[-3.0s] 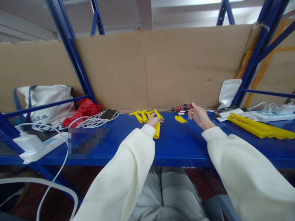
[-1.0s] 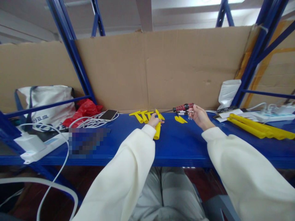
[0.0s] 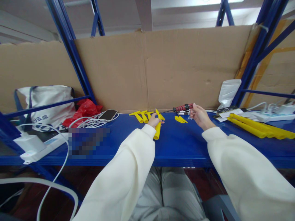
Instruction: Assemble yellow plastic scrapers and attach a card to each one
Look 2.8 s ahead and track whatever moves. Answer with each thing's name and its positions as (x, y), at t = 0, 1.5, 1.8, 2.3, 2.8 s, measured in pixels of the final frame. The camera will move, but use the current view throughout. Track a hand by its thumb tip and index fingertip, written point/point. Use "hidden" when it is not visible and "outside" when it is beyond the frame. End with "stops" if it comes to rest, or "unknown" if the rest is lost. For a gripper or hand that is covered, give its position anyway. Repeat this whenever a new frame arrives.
red and black screwdriver: (180, 109) (168, 126) stops
right hand: (190, 100)/(193, 107) (175, 124)/(179, 125) (174, 123)/(180, 126) (178, 120)/(183, 122) (184, 114)/(182, 113)

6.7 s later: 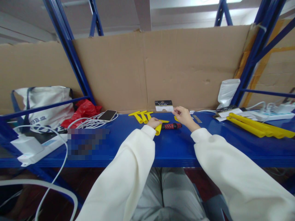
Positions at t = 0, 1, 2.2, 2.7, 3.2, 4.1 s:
yellow plastic scraper with blade: (159, 126) (149, 118) hidden (166, 119) (171, 125) (173, 124)
black and white card: (164, 106) (170, 103) (161, 113) (160, 112) (161, 111) (164, 109)
left hand: (164, 121)/(159, 120) (143, 113)/(144, 110) unknown
right hand: (172, 111)/(173, 114) (177, 103)/(180, 107) (169, 110)/(171, 113) (169, 110)/(172, 113) (168, 109)/(173, 113) (171, 107)/(176, 112)

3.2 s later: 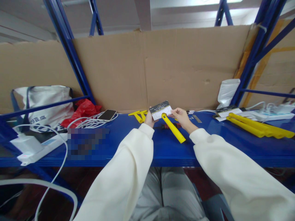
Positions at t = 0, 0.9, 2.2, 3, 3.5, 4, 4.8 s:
yellow plastic scraper with blade: (171, 125) (172, 123) (168, 125) (166, 123) (168, 123) (188, 119) (220, 122)
black and white card: (161, 111) (164, 109) (166, 109) (168, 108) (170, 106) (186, 103) (210, 115)
left hand: (154, 104)/(159, 107) (173, 121)/(169, 117) (172, 122)/(168, 114) (170, 122)/(168, 112) (173, 124)/(167, 111) (167, 120)/(161, 112) (167, 121)/(162, 114)
right hand: (168, 109)/(173, 113) (171, 107)/(175, 112) (168, 113)/(172, 112) (163, 117)/(162, 114) (165, 117)/(163, 112) (184, 112)/(182, 110) (214, 118)/(211, 116)

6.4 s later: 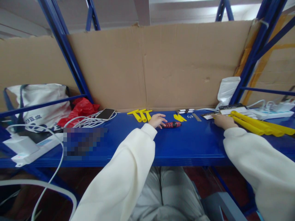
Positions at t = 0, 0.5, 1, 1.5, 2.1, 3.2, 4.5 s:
yellow plastic scraper body: (136, 115) (136, 115) (135, 115) (138, 114) (140, 114) (145, 101) (163, 118)
gray metal blade: (196, 117) (196, 117) hidden hidden hidden (196, 116) (168, 112)
left hand: (165, 120)/(165, 115) (154, 118)/(156, 115) (143, 117)/(136, 116) (141, 117)/(136, 114) (143, 118)/(138, 114) (147, 110)/(144, 104) (164, 120)/(162, 117)
right hand: (215, 118)/(211, 116) (215, 116)/(211, 116) (187, 102)/(185, 101) (189, 112)/(186, 111) (188, 112)/(185, 112) (193, 114)/(198, 116) (170, 113)/(173, 115)

